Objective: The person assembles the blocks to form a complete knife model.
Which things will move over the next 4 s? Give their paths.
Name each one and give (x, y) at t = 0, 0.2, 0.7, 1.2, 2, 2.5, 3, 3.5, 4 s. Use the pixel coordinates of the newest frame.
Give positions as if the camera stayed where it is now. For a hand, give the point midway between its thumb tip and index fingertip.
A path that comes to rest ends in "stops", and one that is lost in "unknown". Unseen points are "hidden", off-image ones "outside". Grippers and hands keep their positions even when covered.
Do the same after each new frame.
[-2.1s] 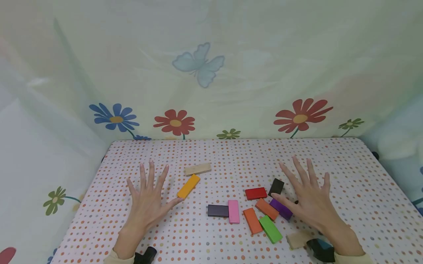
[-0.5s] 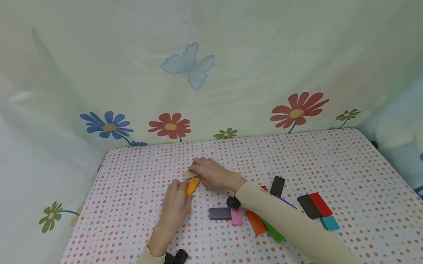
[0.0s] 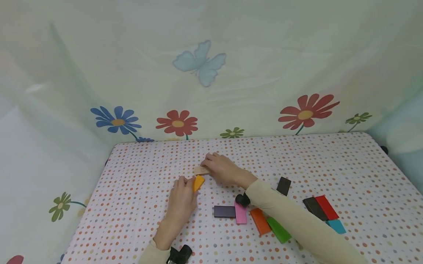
yellow block: (196, 186) (197, 184) (204, 175) stops
long beige block: (204, 170) (211, 171) (229, 175) (232, 176) (227, 173) stops
left hand: (205, 186) (204, 185) (211, 174) (215, 175) stops
right hand: (213, 170) (221, 170) (238, 174) (241, 175) (235, 172) (235, 173) (235, 174) (235, 173) (238, 169)

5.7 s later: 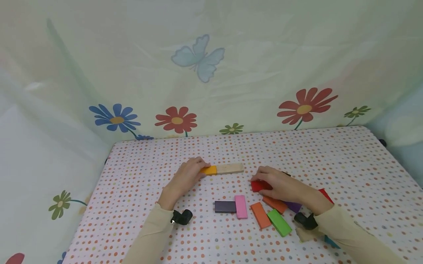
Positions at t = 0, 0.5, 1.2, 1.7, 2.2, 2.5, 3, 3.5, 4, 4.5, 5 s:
red block: (261, 186) (263, 183) (256, 166) (252, 165) stops
black block: (286, 175) (286, 175) (286, 175) (286, 175) (286, 175) (286, 175) (286, 175) (286, 175) (285, 184) (288, 184) (284, 178)
right hand: (264, 188) (267, 185) (262, 168) (258, 167) (257, 168) (257, 168) (256, 168) (263, 170) (289, 187) (291, 187) (286, 180)

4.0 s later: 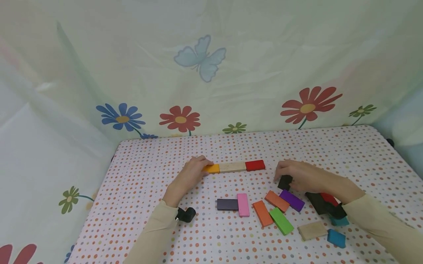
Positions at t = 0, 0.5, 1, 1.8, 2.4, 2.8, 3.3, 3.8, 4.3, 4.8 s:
black block: (286, 181) (289, 182) (286, 176) (274, 164) stops
right hand: (291, 186) (294, 187) (289, 179) (278, 166) (276, 166) (276, 166) (276, 171) (290, 202) (293, 201) (294, 193)

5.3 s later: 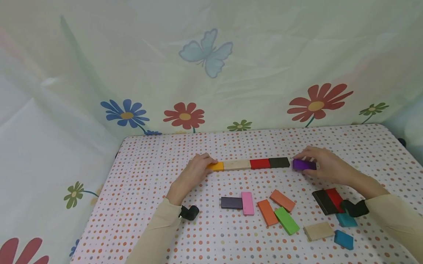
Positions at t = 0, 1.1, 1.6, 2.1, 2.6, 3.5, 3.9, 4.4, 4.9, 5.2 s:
orange block: (283, 200) (283, 200) (283, 200) (283, 200) (281, 200) (283, 196) (275, 187) (262, 173) stops
right hand: (308, 166) (301, 163) (299, 161) (289, 178) (281, 198) (286, 199) (280, 188) (268, 175) (270, 174) (270, 173)

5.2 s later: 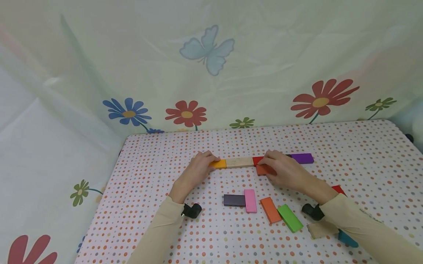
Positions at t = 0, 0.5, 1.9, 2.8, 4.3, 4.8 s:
pink block: (251, 201) (251, 201) (251, 203) (253, 205) (245, 171) (245, 171)
right hand: (273, 171) (273, 171) (257, 200) (259, 204) (251, 173) (251, 172)

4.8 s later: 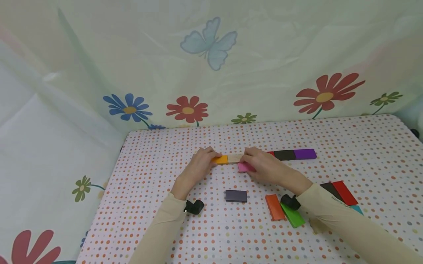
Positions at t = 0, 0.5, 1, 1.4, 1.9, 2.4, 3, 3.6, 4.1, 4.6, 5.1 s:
dark gray-purple block: (236, 196) (236, 196) (236, 196) (236, 196) (236, 196) (236, 196) (236, 196) (236, 196) (236, 196) (235, 196) (248, 186)
right hand: (253, 168) (254, 168) (260, 164) (278, 168) (277, 170) (277, 169) (276, 169) (261, 172) (243, 188) (240, 196) (253, 189)

